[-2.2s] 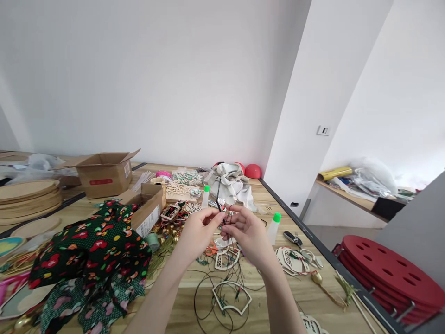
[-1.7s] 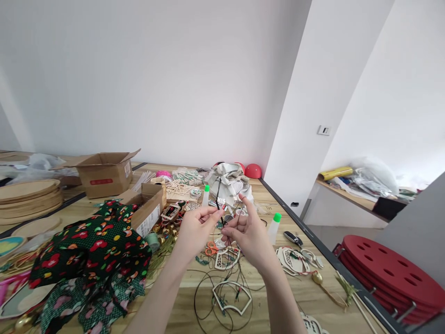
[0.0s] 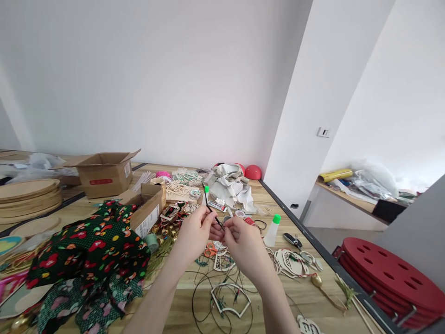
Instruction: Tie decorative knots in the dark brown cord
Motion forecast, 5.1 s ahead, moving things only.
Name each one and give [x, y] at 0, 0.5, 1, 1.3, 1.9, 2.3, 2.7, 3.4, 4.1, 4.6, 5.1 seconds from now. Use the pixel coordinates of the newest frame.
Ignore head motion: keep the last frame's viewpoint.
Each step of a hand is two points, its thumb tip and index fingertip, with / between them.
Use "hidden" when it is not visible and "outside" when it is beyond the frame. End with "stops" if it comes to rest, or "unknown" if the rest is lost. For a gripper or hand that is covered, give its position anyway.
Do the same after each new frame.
dark brown knotted cord: [217, 220] [219, 218] [219, 218] [219, 218] [220, 219] [223, 225] [224, 229] [225, 227] [232, 238] [219, 215] [217, 216]
left hand: [219, 213]/[217, 222] [221, 210]/[220, 218] [222, 209]/[222, 215] [221, 209]/[222, 214] [222, 210]/[223, 215] [222, 216]/[215, 231] [193, 199]/[191, 224] [196, 199]/[194, 228] [240, 226]/[238, 259] [222, 208]/[225, 215] [220, 210]/[225, 214]
right hand: [225, 230]/[221, 232] [223, 225]/[220, 226] [222, 226]/[215, 226] [220, 226]/[215, 227] [220, 224]/[217, 228] [238, 214]/[241, 229] [256, 205]/[263, 218] [261, 206]/[263, 227] [258, 208]/[263, 227] [252, 208]/[249, 221] [223, 223]/[218, 223]

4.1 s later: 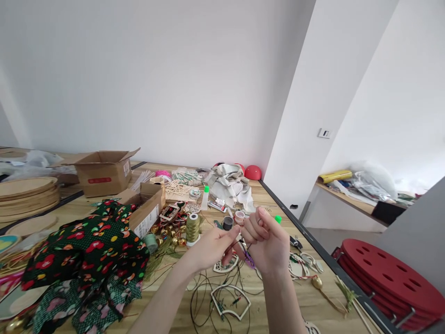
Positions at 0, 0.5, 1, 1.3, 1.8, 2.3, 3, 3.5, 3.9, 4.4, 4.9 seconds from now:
dark brown knotted cord: [234, 239] [220, 216] [219, 217] [219, 219] [219, 220] [216, 223] [230, 220] [235, 230] [236, 230] [234, 228] [232, 231]
left hand: [242, 228]/[239, 261] [223, 210]/[226, 216] [222, 211]/[226, 215] [222, 212]/[227, 215] [222, 213]/[225, 215] [219, 212]/[223, 213] [230, 227]/[233, 229] [237, 235]/[240, 255] [238, 235]/[242, 251] [232, 238]/[235, 246] [223, 240]/[232, 234]
right hand: [261, 209]/[265, 229] [254, 210]/[251, 223] [225, 225]/[220, 224] [222, 224]/[219, 226] [219, 227]/[220, 234] [217, 232]/[219, 238] [238, 218]/[233, 217] [239, 221]/[239, 232] [241, 221]/[240, 234] [240, 229]/[234, 227] [241, 240]/[234, 237]

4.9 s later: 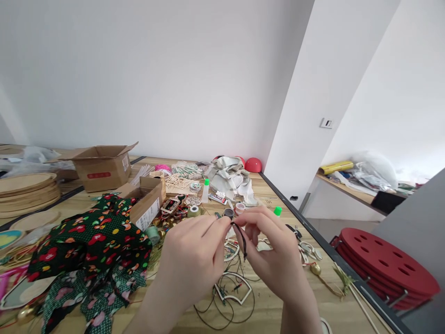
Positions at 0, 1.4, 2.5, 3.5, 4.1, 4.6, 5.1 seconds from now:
dark brown knotted cord: [232, 223] [236, 221] [235, 223] [240, 227] [249, 230] [236, 220] [234, 217]
left hand: [223, 231]/[232, 225] [228, 227]/[236, 229] [229, 226]/[240, 222] [232, 231]/[241, 235] [243, 234]/[249, 244] [228, 227]/[237, 234] [227, 223]/[236, 223]
right hand: [242, 231]/[234, 228] [248, 227]/[242, 226] [240, 221]/[238, 228] [242, 212]/[253, 233] [251, 205]/[266, 231] [250, 214]/[241, 216] [243, 216]/[240, 211]

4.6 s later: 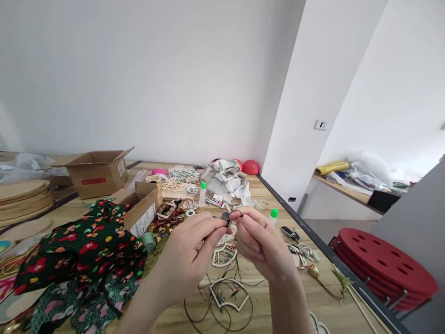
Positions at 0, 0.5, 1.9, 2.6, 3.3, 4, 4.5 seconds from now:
left hand: [221, 232]/[230, 238] [221, 227]/[229, 227] [225, 226]/[226, 244] [225, 226]/[229, 239] [223, 225]/[230, 227] [226, 228]/[233, 229] [227, 227]/[233, 232]
right hand: [242, 218]/[233, 220] [236, 220]/[233, 215] [244, 210]/[234, 205] [247, 206]/[247, 220] [238, 222]/[233, 223] [232, 218]/[235, 224] [238, 215]/[242, 229]

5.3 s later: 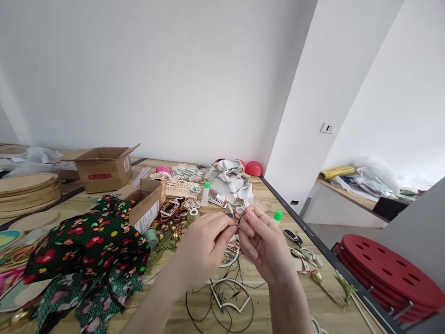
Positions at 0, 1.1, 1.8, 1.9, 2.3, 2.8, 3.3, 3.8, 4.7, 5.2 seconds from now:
dark brown knotted cord: [238, 223] [230, 216] [235, 219] [235, 219] [235, 219] [236, 219] [237, 220] [238, 221] [235, 222] [246, 223]
left hand: [234, 227]/[238, 238] [223, 222]/[229, 221] [227, 225]/[234, 222] [228, 225]/[234, 221] [229, 224]/[235, 219] [228, 225]/[236, 219] [230, 227]/[237, 222] [228, 226]/[236, 223] [225, 226]/[236, 224] [239, 233]/[244, 243]
right hand: [249, 209]/[252, 225] [256, 211]/[259, 205] [239, 218]/[240, 225] [241, 218]/[242, 227] [240, 216]/[244, 225] [249, 214]/[249, 232] [251, 216]/[253, 228] [246, 212]/[248, 225] [247, 212]/[237, 221] [261, 209]/[257, 231]

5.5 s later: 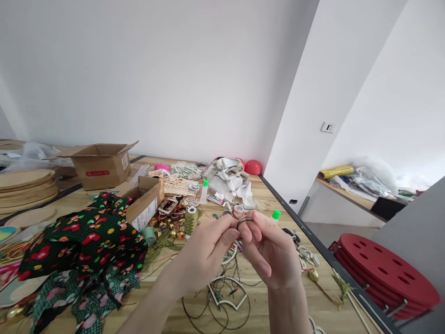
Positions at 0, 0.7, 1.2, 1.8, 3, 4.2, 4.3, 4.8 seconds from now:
dark brown knotted cord: [240, 222] [242, 229] [238, 222] [232, 223] [217, 213] [217, 213] [219, 214] [229, 221]
left hand: [237, 229]/[243, 243] [237, 239]/[231, 248] [234, 232]/[226, 242] [223, 227]/[222, 242] [218, 206]/[224, 204] [221, 208]/[225, 213] [220, 208]/[223, 215] [230, 227]/[229, 246]
right hand: [255, 213]/[258, 241] [252, 218]/[258, 237] [249, 207]/[243, 225] [247, 207]/[250, 232] [222, 218]/[220, 215] [214, 223]/[216, 232] [215, 221]/[218, 231] [230, 209]/[231, 217]

